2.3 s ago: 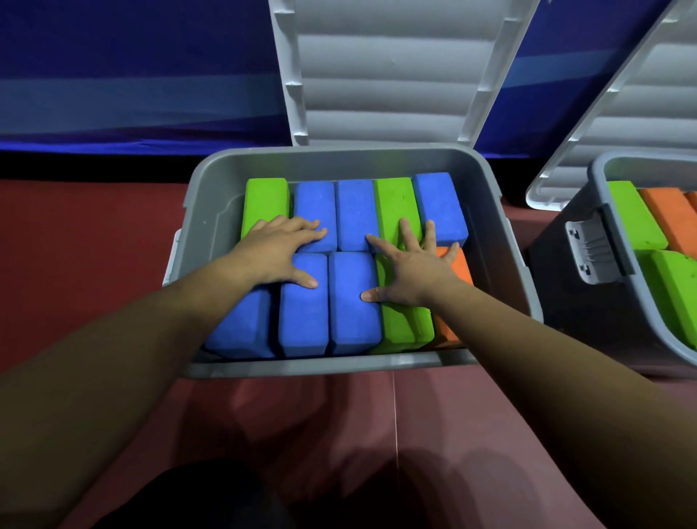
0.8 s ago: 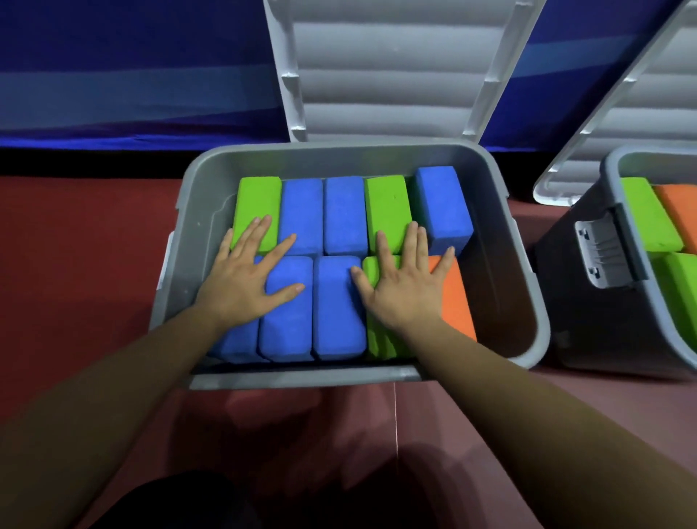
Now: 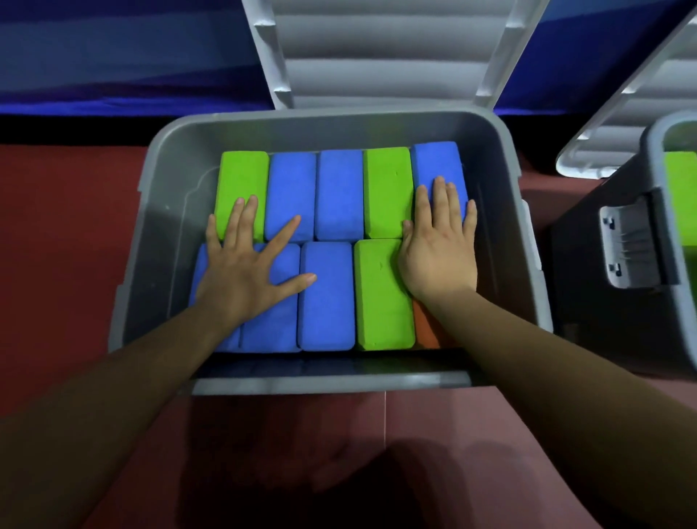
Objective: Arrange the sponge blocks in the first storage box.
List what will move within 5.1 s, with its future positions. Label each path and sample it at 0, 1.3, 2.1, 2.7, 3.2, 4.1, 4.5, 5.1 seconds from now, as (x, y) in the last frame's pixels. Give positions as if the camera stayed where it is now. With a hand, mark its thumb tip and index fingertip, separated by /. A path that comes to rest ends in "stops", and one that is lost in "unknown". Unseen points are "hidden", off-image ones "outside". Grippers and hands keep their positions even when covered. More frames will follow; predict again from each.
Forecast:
left hand: (308, 275)/(292, 217) outside (389, 265)/(406, 182) (375, 248)/(388, 183) (349, 266)/(354, 187) (263, 292)/(284, 206) (234, 282)/(245, 193) (229, 273)/(239, 202)
right hand: (412, 223)/(427, 191) outside (449, 263)/(455, 190) (390, 250)/(412, 186) (389, 270)/(403, 193) (347, 285)/(336, 209) (261, 267)/(278, 188) (258, 257)/(285, 194)

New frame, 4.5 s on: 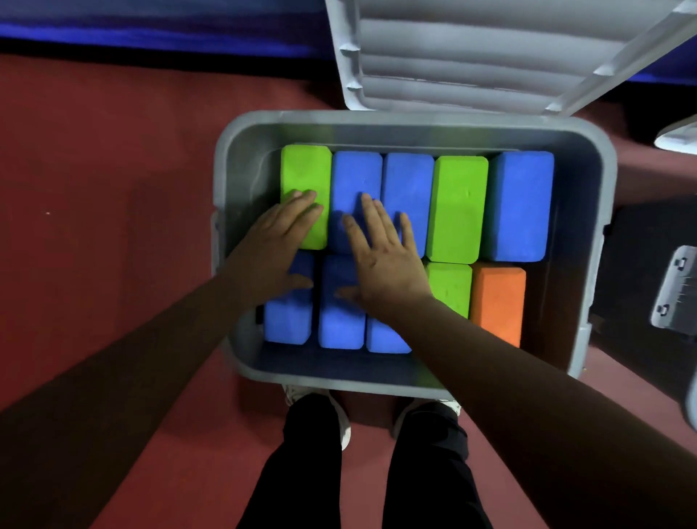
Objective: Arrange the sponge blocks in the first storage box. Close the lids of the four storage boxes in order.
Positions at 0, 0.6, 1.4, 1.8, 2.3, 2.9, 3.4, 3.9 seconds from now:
white ribbed box lid: (490, 52) (490, 52) outside (476, 41) (459, 104) (404, 291) (378, 226) (369, 246)
left hand: (307, 289)/(315, 204) (304, 283)/(309, 212) outside outside (284, 264)/(264, 179) outside/(438, 448) (519, 405)/(489, 325) (510, 382)/(480, 317)
right hand: (335, 288)/(350, 207) (331, 275)/(355, 208) outside outside unknown

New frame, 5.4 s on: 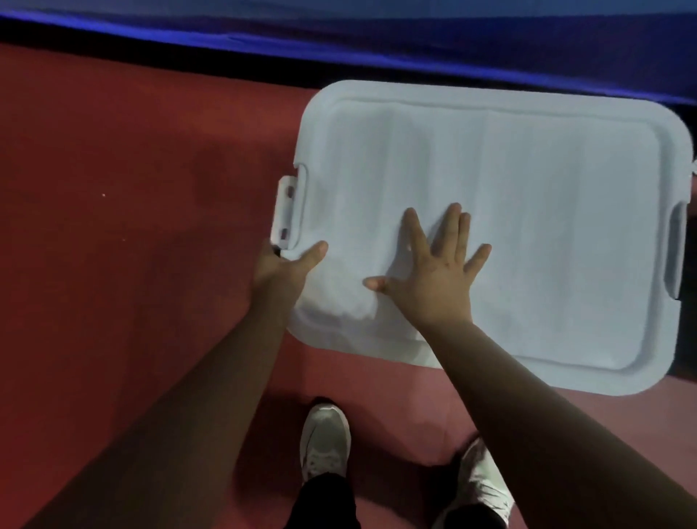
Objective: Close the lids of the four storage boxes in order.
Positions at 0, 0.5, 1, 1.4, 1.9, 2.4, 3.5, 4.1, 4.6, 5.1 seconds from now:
white ribbed box lid: (485, 235) (478, 234) (452, 230) stops
left hand: (325, 239)/(294, 234) (304, 233)/(284, 221) unknown
right hand: (367, 277)/(416, 209) (390, 237)/(443, 208) unknown

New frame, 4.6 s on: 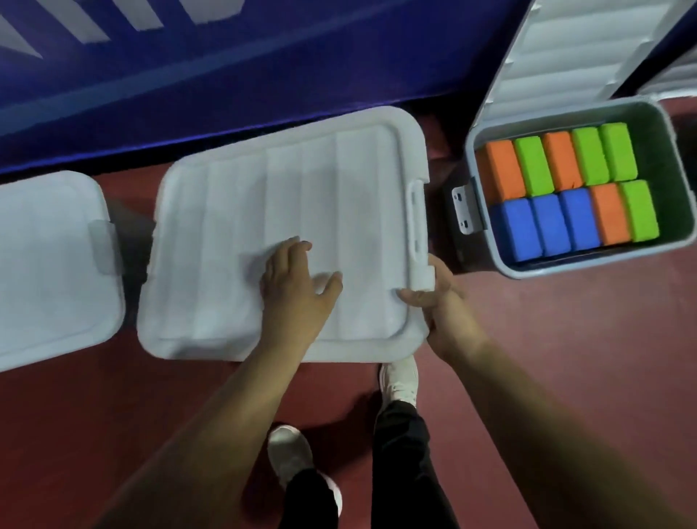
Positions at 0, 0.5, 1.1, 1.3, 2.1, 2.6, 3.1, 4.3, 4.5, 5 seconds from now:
white ribbed box lid: (289, 240) (280, 227) (276, 229) (277, 229) (281, 230) (311, 227) (321, 225) (297, 232) stops
left hand: (338, 273)/(309, 249) (367, 256)/(341, 225) (365, 263)/(338, 233) (364, 266)/(339, 232) (378, 274)/(347, 228) (215, 260)/(189, 261) (203, 255)/(188, 258) unknown
right hand: (400, 301)/(404, 259) (403, 242)/(412, 242) (392, 229)/(407, 230) (397, 232)/(405, 232) (409, 229)/(411, 238) (260, 261)/(271, 214) (258, 267)/(269, 220) unknown

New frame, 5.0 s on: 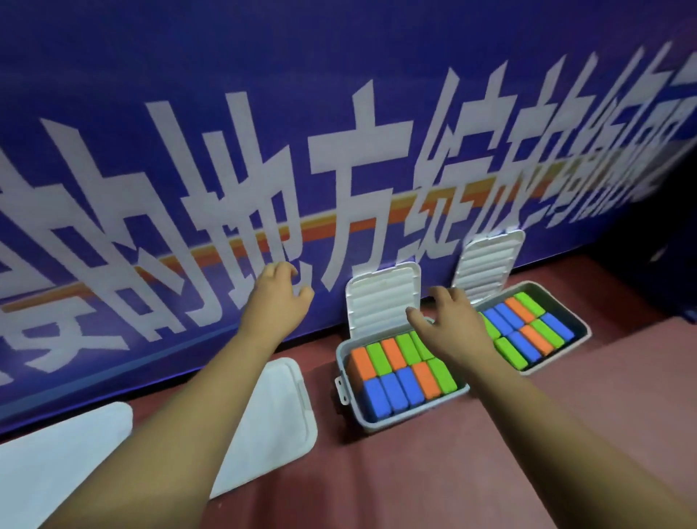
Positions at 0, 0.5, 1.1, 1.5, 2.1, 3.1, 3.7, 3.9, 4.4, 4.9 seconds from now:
white ribbed box lid: (383, 299) (383, 299) (394, 283) (386, 294) (394, 309) (405, 356) (391, 364) (391, 371) (392, 370) (400, 367)
left hand: (305, 284)/(294, 272) (358, 264)/(349, 260) (382, 254)/(374, 253) (378, 274)/(374, 274) (374, 295)/(364, 301) (438, 367)/(420, 356) (445, 373)/(421, 354) (448, 378)/(424, 358) (449, 379)/(424, 359) (379, 385)/(377, 387)
right hand: (410, 308)/(428, 297) (429, 252)/(438, 248) (412, 259)/(415, 256) (393, 270)/(391, 267) (404, 292)/(401, 290) (456, 355)/(450, 347) (453, 358)/(452, 354) (456, 361)/(456, 355) (454, 358)/(457, 358) (402, 375)/(398, 360)

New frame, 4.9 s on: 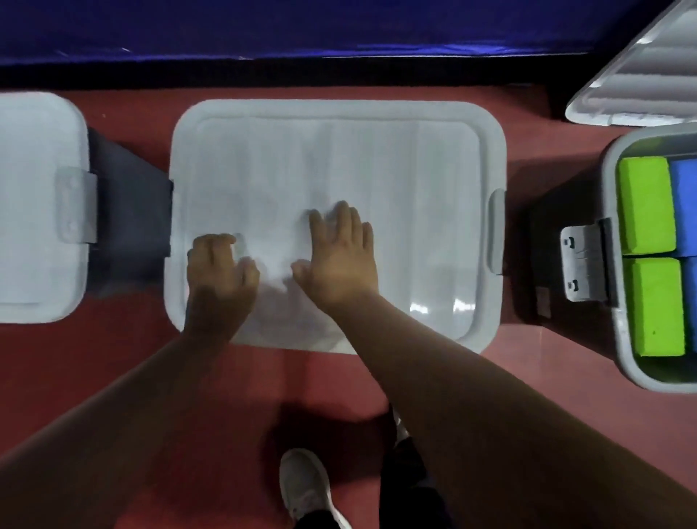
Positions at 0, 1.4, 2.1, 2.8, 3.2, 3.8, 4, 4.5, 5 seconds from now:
white ribbed box lid: (338, 224) (314, 212) stops
white ribbed box lid: (645, 74) (645, 74) (645, 74) (645, 74) (645, 74) outside outside outside outside
left hand: (234, 257)/(234, 258) outside unknown
right hand: (298, 261)/(316, 214) outside/(194, 122) unknown

